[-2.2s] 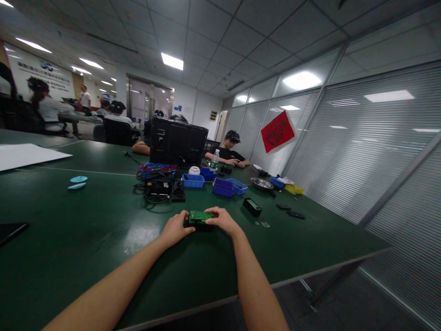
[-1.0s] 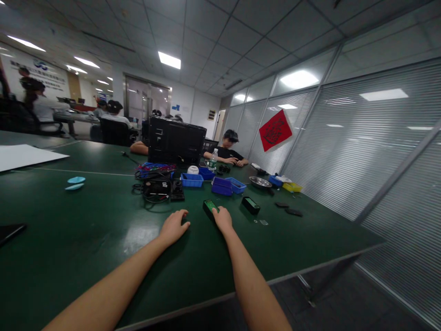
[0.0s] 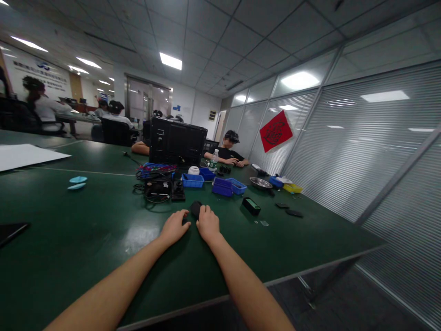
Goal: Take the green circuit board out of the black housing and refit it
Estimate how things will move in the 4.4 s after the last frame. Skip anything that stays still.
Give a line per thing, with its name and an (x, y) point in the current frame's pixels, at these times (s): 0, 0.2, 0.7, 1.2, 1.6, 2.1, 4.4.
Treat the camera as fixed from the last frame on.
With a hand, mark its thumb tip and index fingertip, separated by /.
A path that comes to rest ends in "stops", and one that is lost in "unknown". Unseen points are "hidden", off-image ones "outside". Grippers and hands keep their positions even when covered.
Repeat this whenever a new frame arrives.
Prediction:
black plastic housing: (197, 211) (193, 211) (192, 213) (188, 214) (183, 212) (175, 212) (120, 215)
left hand: (188, 223)/(189, 215) (187, 222)/(188, 214) (185, 215)/(184, 208) (192, 222)/(188, 205) (184, 221)/(183, 204) (177, 221)/(172, 205) (114, 233)/(117, 220)
right hand: (198, 220)/(201, 211) (190, 223)/(196, 211) (195, 213)/(197, 208) (197, 209)/(193, 208) (207, 205)/(203, 209) (207, 207)/(205, 210) (154, 284)/(147, 288)

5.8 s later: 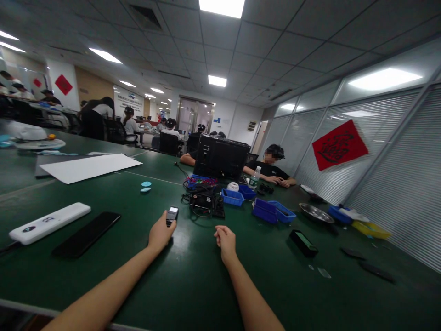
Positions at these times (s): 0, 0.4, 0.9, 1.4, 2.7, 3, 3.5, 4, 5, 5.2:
black plastic housing: (172, 216) (208, 229) (238, 227) (263, 232) (254, 228) (243, 239) (240, 236) (238, 241) stops
green circuit board: hidden hidden hidden hidden (272, 236) (272, 236) (272, 236) (272, 236) (258, 233) (258, 234)
left hand: (174, 220)/(166, 211) (205, 231)/(203, 223) (205, 240)/(202, 219) (206, 238)/(203, 220) (205, 238)/(207, 227) (205, 239)/(208, 230) (206, 239)/(210, 234) (239, 259)/(244, 245) (234, 254)/(238, 247) (233, 252)/(236, 247)
right hand: (217, 229)/(216, 228) (217, 228)/(218, 224) (234, 234)/(242, 225) (263, 237)/(273, 234) (264, 229)/(259, 232) (255, 235)/(252, 247) (246, 238)/(244, 235) (255, 233)/(251, 239) (262, 235)/(267, 235) (260, 238)/(264, 238)

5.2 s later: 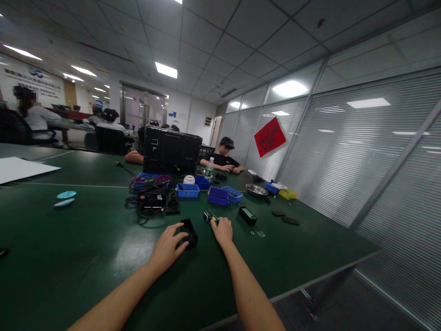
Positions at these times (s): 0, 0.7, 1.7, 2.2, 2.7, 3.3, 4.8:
black plastic housing: (188, 233) (190, 233) (192, 237) (192, 236) (191, 236) (191, 235) (202, 220)
green circuit board: (210, 218) (203, 220) (201, 211) (193, 226) (193, 228) (191, 231) (196, 220)
left hand: (186, 242)/(189, 236) (188, 241)/(180, 217) (186, 242)/(183, 229) (186, 242)/(183, 228) (186, 241)/(183, 222) (184, 239)/(183, 220) (185, 242)/(189, 233)
right hand: (213, 221)/(217, 220) (205, 226)/(209, 221) (208, 219)/(207, 212) (200, 231)/(198, 223) (199, 234)/(198, 224) (199, 233)/(198, 229) (198, 229)/(207, 216)

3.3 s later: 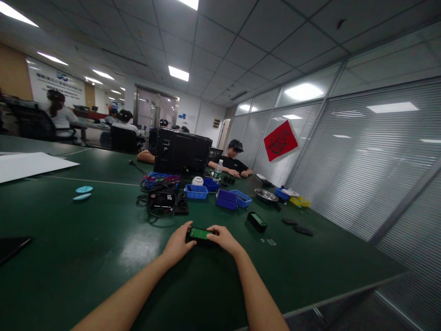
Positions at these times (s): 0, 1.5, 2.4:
black plastic housing: (200, 237) (210, 223) (215, 223)
green circuit board: (201, 234) (205, 222) hidden
left hand: (193, 242)/(192, 222) (193, 244)/(198, 235) (193, 243)/(197, 235)
right hand: (208, 236)/(206, 232) (207, 232)/(216, 220) (213, 228)/(223, 219)

